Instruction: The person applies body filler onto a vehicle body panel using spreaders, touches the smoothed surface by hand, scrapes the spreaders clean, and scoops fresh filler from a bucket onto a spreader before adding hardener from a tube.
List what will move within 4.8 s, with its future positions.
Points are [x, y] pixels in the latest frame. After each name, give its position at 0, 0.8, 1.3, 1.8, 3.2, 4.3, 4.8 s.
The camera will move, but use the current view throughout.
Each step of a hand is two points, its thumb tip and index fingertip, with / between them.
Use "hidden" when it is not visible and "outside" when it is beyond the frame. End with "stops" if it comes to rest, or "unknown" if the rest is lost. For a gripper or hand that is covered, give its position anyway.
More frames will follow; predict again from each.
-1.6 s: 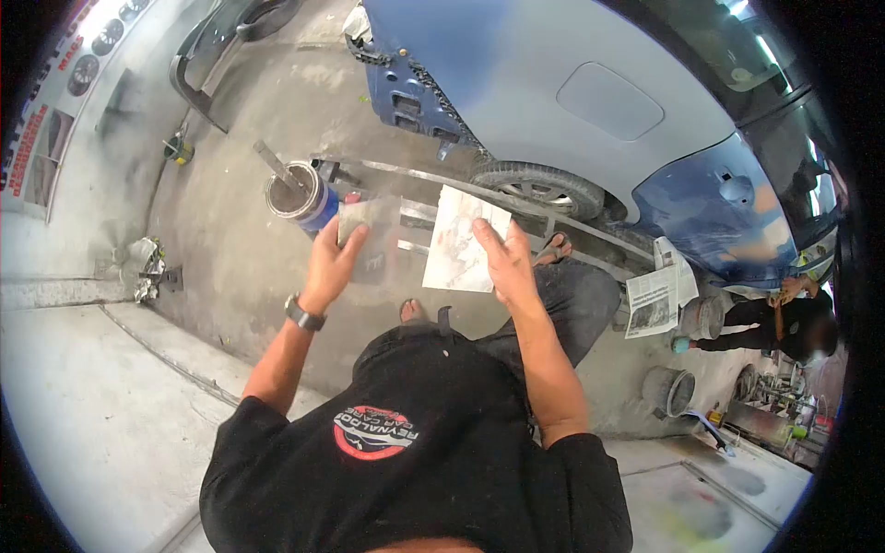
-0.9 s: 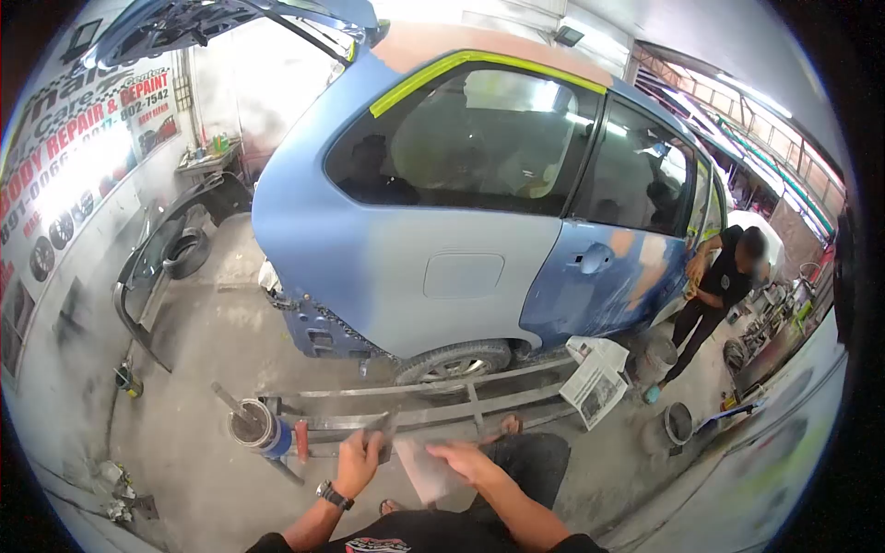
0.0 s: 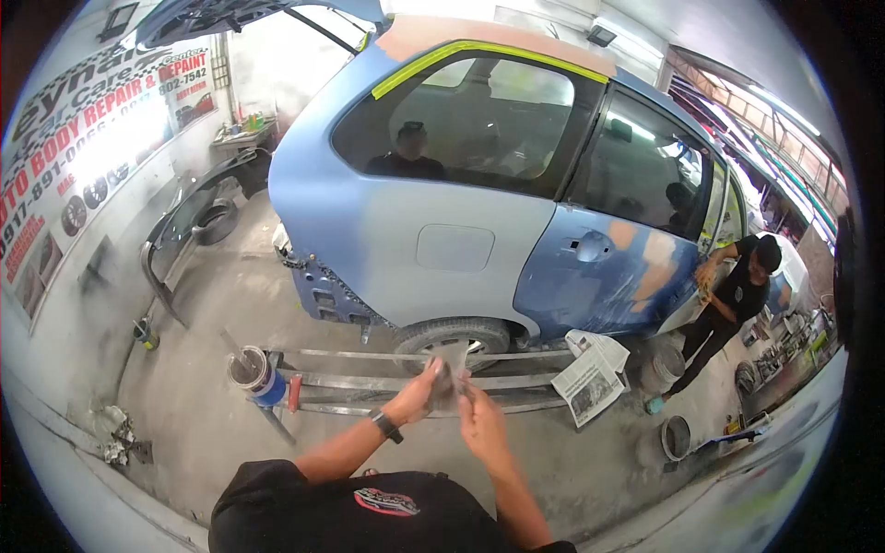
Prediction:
grey metal spreader: [447, 371] [478, 364] [480, 359] [563, 402] [510, 427] [537, 393] [540, 425]
pink-edged metal spreader: [463, 391] [472, 412] [521, 409] [548, 436] [576, 443] [528, 428] [590, 401]
left hand: [431, 358]/[456, 364] [473, 367]/[489, 367] [473, 360]/[467, 361] [553, 432]/[559, 417] [509, 436]/[514, 427] [524, 380]/[547, 390] [542, 419]/[548, 406]
right hand: [466, 400]/[471, 388] [489, 403]/[493, 393] [534, 405]/[534, 404] [560, 415]/[549, 393] [596, 445]/[596, 437] [519, 441]/[527, 423] [577, 418]/[587, 402]

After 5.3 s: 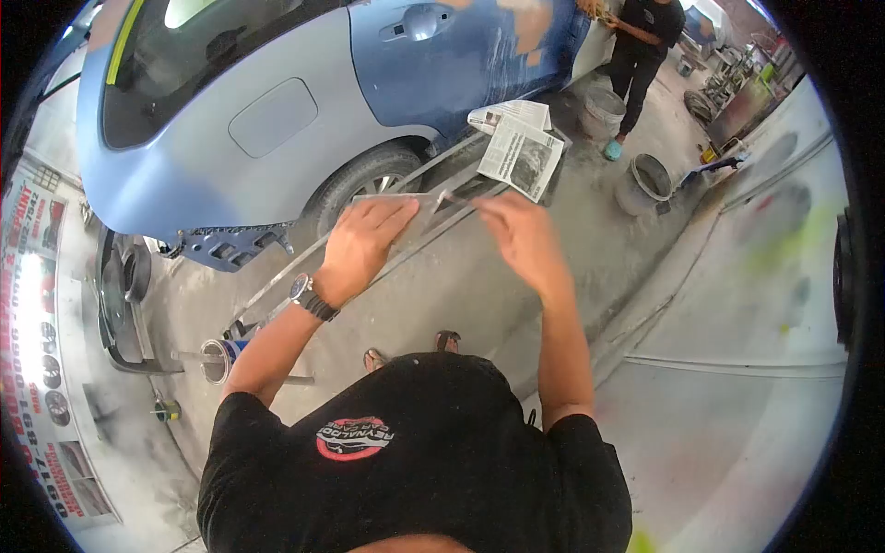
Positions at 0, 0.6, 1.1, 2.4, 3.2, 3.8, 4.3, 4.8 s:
grey metal spreader: [394, 202] [389, 196] [456, 221] [431, 270] [351, 312] [315, 331] [281, 306] [237, 331]
pink-edged metal spreader: [456, 203] [483, 253] [473, 268] [517, 245] [494, 298] [318, 301] [268, 273] [260, 280]
left hand: [394, 232]/[418, 204] [390, 208]/[383, 201] [457, 257]/[461, 242] [432, 252]/[422, 234] [354, 385]/[349, 381] [299, 335]/[314, 326] [271, 304]/[278, 288] [231, 328]/[233, 322]
right hand: [485, 218]/[481, 210] [495, 226]/[490, 225] [474, 265]/[462, 239] [515, 267]/[519, 257] [496, 284]/[504, 291] [323, 301]/[332, 293] [267, 282]/[276, 273] [257, 254]/[272, 265]

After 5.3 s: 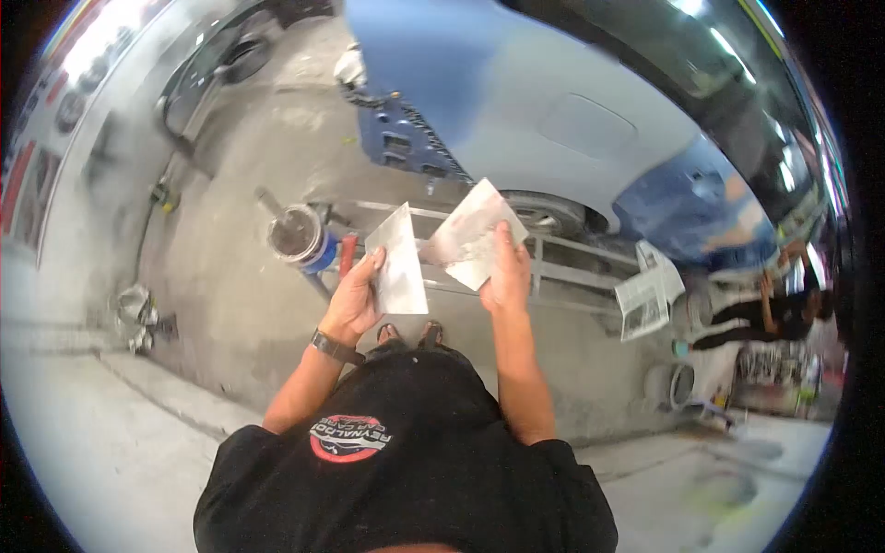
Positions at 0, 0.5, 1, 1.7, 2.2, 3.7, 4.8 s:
grey metal spreader: [398, 263] [374, 239] [327, 257] [193, 265] [259, 261] [242, 249] [260, 216]
pink-edged metal spreader: [473, 235] [445, 239] [340, 203] [193, 230] [250, 240] [246, 222] [271, 196]
long flat filler stick: [275, 209] [275, 209] [275, 209] [275, 209] [277, 229] [317, 234] [244, 243]
left hand: [380, 253]/[389, 242] [363, 251]/[375, 234] [309, 246]/[322, 241] [188, 264]/[196, 264] [245, 264]/[254, 257] [230, 247]/[240, 244] [251, 200]/[262, 203]
right hand: [506, 226]/[493, 221] [449, 242]/[446, 229] [384, 202]/[357, 198] [284, 213]/[290, 208] [268, 223]/[270, 220] [341, 218]/[343, 224] [260, 301]/[243, 286]

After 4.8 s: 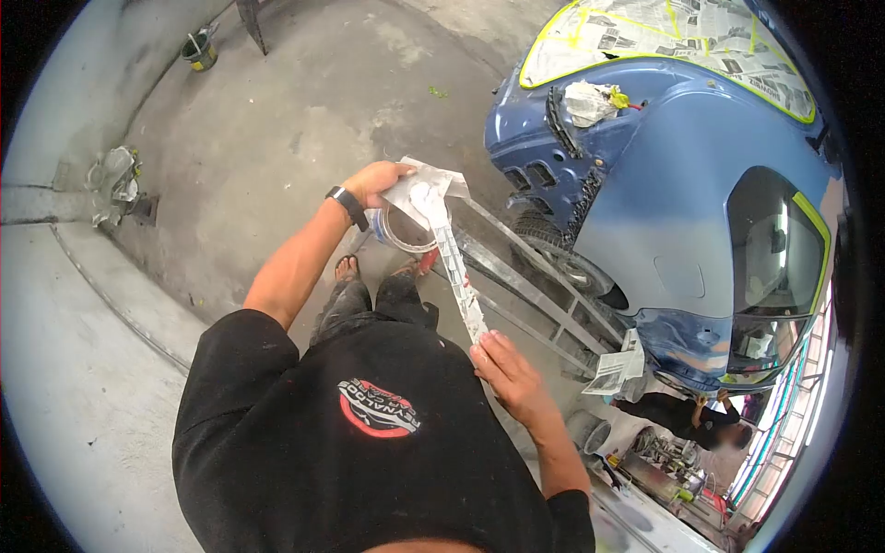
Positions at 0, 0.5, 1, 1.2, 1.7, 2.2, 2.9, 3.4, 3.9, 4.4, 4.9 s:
grey metal spreader: [416, 194] [422, 187] [358, 199] [324, 228] [318, 242] [485, 271] [536, 380] [542, 411] [541, 410] [559, 451] [554, 470]
pink-edged metal spreader: [444, 180] [454, 162] [383, 166] [347, 188] [347, 199] [540, 272] [576, 378] [577, 412] [575, 414] [589, 459] [580, 479]
long flat filler stick: [455, 270] [531, 267] [459, 191] [459, 191] [459, 191] hidden hidden hidden hidden hidden hidden
red hardener tube: [429, 260] [429, 260] [429, 260] [429, 260] [454, 242] [526, 377] [573, 461] [566, 488] [539, 475] [552, 496] [555, 505]
left hand: [415, 168]/[423, 178] [414, 167]/[424, 176] [344, 183]/[357, 186] [309, 216]/[324, 215] [303, 231]/[316, 230] [489, 244]/[493, 252] [546, 369]/[548, 365] [558, 399]/[551, 401] [559, 398]/[549, 399] [580, 440]/[568, 440] [576, 458]/[563, 458]
right hand: [484, 368]/[476, 351] [601, 352]/[604, 330] [483, 221]/[496, 199] [464, 226]/[478, 222] [445, 251]/[453, 253] [530, 372]/[528, 364] [592, 462]/[581, 444] [587, 489]/[583, 472] [556, 473]/[555, 463] [566, 489]/[562, 484] [569, 498]/[559, 492]

